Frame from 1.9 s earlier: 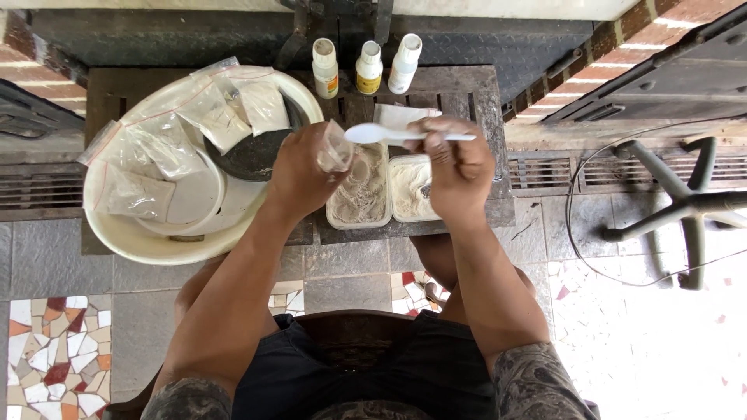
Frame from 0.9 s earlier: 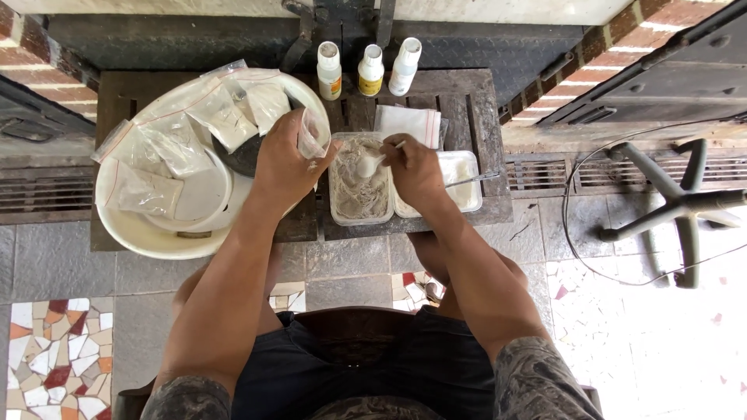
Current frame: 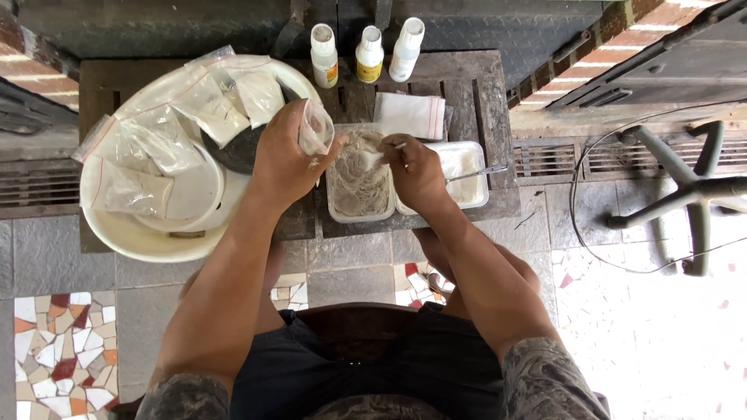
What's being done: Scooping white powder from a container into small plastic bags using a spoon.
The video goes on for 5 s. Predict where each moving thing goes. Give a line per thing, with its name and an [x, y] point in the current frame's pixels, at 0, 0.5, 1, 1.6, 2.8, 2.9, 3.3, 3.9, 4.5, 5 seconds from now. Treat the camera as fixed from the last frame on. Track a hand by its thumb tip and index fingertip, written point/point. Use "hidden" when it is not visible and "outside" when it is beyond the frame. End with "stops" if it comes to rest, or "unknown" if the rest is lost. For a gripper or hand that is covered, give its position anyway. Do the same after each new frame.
white plastic spoon: [383, 153] [405, 139] [405, 131] [386, 144] [380, 148] [375, 158] [370, 166] [376, 160] [379, 164] [388, 149]
small clear plastic zip bag: [314, 129] [315, 133] [340, 147] [343, 150] [322, 138] stops
left hand: [341, 136]/[315, 106] [337, 140]/[310, 110] [352, 161]/[333, 131] [357, 165]/[340, 131] [341, 149]/[318, 114] stops
right hand: [387, 149]/[385, 145] [424, 128]/[419, 125] [443, 116]/[435, 117] [403, 146]/[395, 140] [384, 147]/[378, 144] [376, 155]/[369, 153] [372, 161]/[366, 158] [383, 156]/[376, 152] [384, 156]/[377, 151] [392, 144]/[387, 141]

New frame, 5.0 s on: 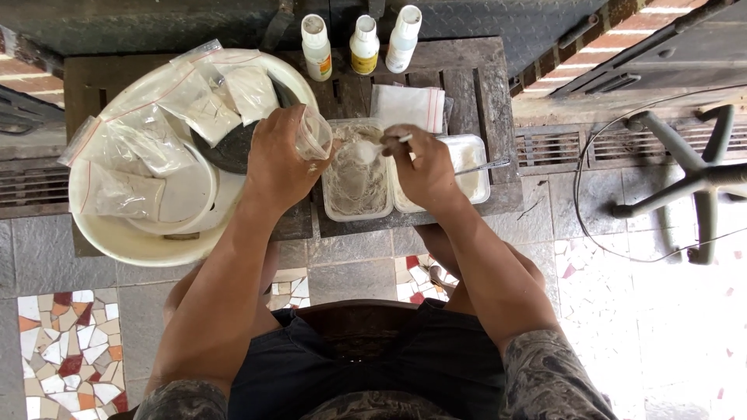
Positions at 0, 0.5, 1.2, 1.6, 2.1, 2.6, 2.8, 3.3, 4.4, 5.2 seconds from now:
white plastic spoon: [384, 146] [385, 136] [382, 140] [383, 138] [399, 131] [409, 131] [407, 131] [385, 149] [381, 136] [392, 134]
small clear plastic zip bag: [313, 135] [313, 136] [312, 135] [313, 136] [316, 138] [332, 142] [337, 143] [349, 148] [307, 136] [312, 139]
left hand: [333, 144]/[305, 111] [333, 145]/[307, 111] [331, 144]/[307, 111] [332, 145]/[308, 111] [333, 150]/[308, 114] [344, 161]/[325, 122] [348, 163]/[331, 123] [357, 172]/[345, 127] [324, 146]/[301, 114] [331, 150]/[310, 116]
right hand: [388, 141]/[383, 137] [393, 133]/[386, 133] [390, 134]/[387, 131] [391, 135]/[388, 130] [414, 121]/[410, 118] [447, 122]/[439, 122] [443, 122]/[435, 121] [394, 146]/[384, 144] [392, 128]/[385, 129] [405, 126]/[399, 123]

